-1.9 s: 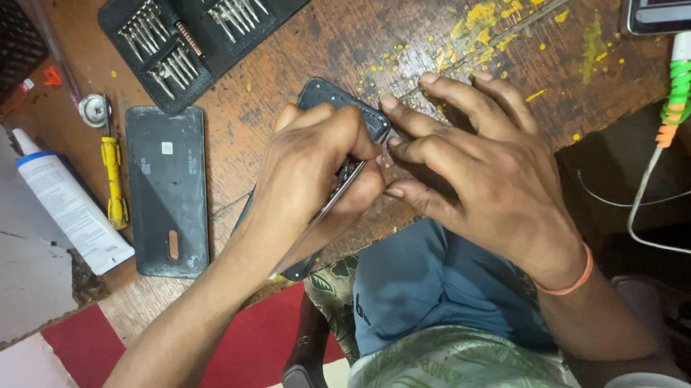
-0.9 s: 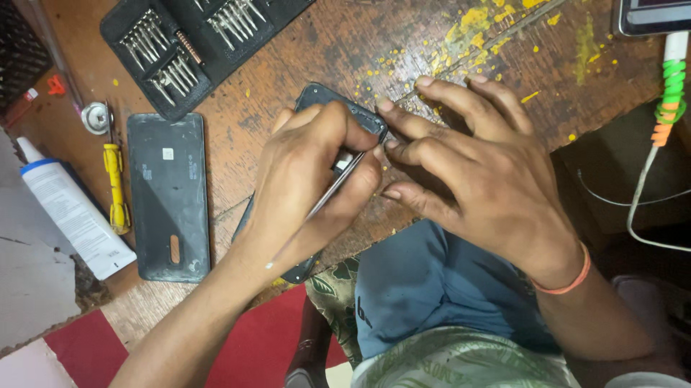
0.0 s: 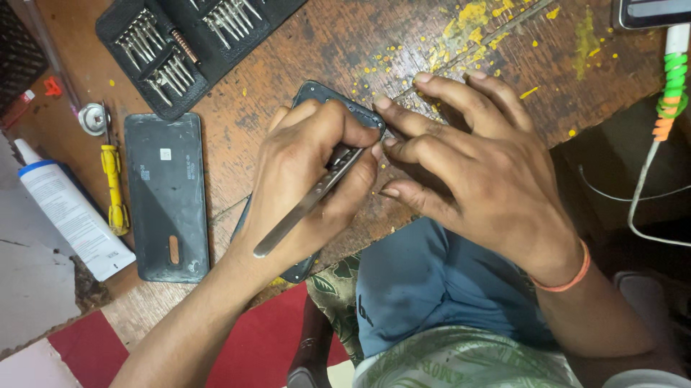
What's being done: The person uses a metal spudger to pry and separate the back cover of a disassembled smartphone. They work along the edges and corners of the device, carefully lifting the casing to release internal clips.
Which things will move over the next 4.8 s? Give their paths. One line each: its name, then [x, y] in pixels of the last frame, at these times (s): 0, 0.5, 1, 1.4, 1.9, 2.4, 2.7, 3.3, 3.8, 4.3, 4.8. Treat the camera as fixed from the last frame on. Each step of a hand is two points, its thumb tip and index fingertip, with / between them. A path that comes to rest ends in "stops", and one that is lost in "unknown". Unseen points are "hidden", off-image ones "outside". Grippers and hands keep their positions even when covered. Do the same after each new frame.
metal tweezers: [315, 196] [319, 207] [304, 207] [297, 203] [307, 207] [306, 206] [309, 205] [317, 204] [296, 212] [312, 197] [309, 207]
left hand: [371, 164]/[362, 149] [380, 162]/[358, 153] [370, 167]/[347, 163] [365, 166]/[343, 163] [369, 169]/[348, 161] [368, 169]/[352, 159] [360, 162]/[346, 153] [374, 165]/[360, 152] [367, 166]/[347, 156] [365, 154]/[349, 147] [374, 165]/[360, 152]

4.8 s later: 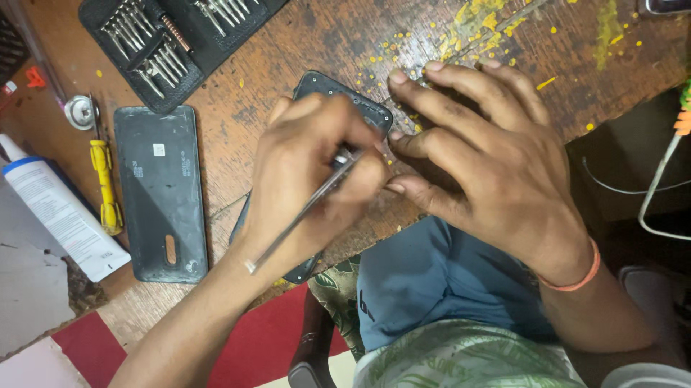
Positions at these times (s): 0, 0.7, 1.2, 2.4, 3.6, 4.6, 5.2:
metal tweezers: [310, 204] [311, 208] [299, 203] [283, 198] [283, 200] [298, 201] [284, 201]
left hand: [377, 159]/[362, 146] [370, 160]/[352, 145] [371, 169]/[350, 159] [357, 162]/[339, 157] [363, 161]/[343, 155] stops
right hand: [392, 185]/[413, 149] [391, 182]/[396, 107] [392, 183]/[393, 109] stops

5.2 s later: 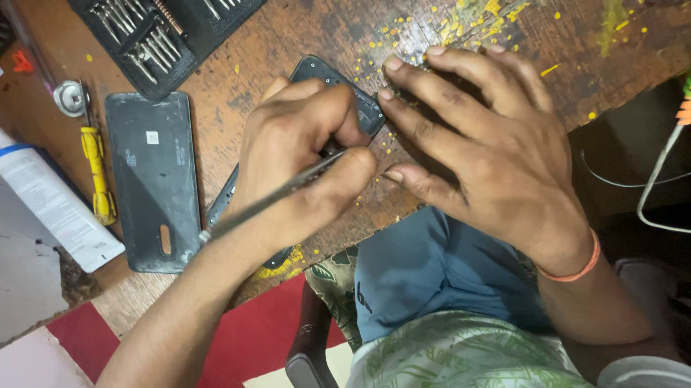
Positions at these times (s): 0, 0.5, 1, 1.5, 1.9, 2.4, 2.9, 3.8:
metal tweezers: [281, 191] [283, 183] [287, 186] [262, 177] [270, 161] [242, 139] [191, 91] [326, 138]
opened black smartphone: [295, 162] [295, 162] [295, 162] [295, 162] [295, 162] [295, 162] [295, 162] [290, 177]
left hand: [361, 155]/[343, 147] [364, 148]/[346, 139] [362, 149]/[346, 142] [356, 150]/[329, 151] [354, 144]/[333, 143] [339, 126]/[319, 125] [270, 23]/[271, 44] [381, 110]/[367, 69]
right hand: [391, 172]/[390, 100] [392, 172]/[394, 103] [392, 173]/[393, 100] [386, 183]/[390, 125] [478, 220]/[478, 206] [495, 306]/[480, 267] [337, 314]/[329, 168] [501, 346]/[474, 319]

